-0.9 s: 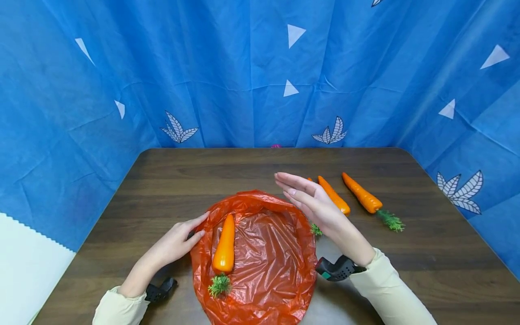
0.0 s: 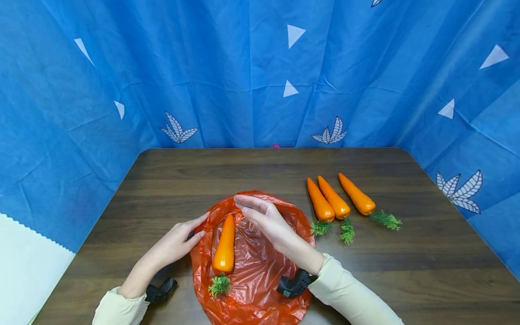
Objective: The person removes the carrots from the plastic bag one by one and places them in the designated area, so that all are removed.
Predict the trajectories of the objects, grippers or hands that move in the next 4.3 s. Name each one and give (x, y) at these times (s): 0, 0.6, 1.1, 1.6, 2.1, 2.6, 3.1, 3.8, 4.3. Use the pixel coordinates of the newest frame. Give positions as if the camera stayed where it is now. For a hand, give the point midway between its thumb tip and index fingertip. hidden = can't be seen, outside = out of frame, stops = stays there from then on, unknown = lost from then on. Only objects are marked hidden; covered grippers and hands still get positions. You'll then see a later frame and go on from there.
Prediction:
orange carrot with green leaves: (224, 249) (224, 249) (224, 249) (224, 249) (231, 246) (232, 250) (233, 249) (235, 247) (239, 240)
right hand: (237, 205) (234, 219) (225, 229) (221, 231) (224, 234) (222, 238) (223, 239) (226, 235) (230, 227)

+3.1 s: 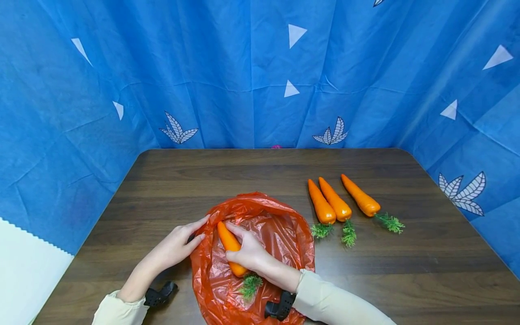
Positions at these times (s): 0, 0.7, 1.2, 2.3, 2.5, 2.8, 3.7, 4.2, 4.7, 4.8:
orange carrot with green leaves: (233, 251) (236, 249) (240, 242) (269, 218) (278, 213) (299, 208) (351, 191) (362, 189) (377, 186) (378, 186)
right hand: (223, 241) (226, 237) (230, 229) (261, 204) (272, 199) (294, 194) (348, 178) (360, 176) (374, 173) (374, 173)

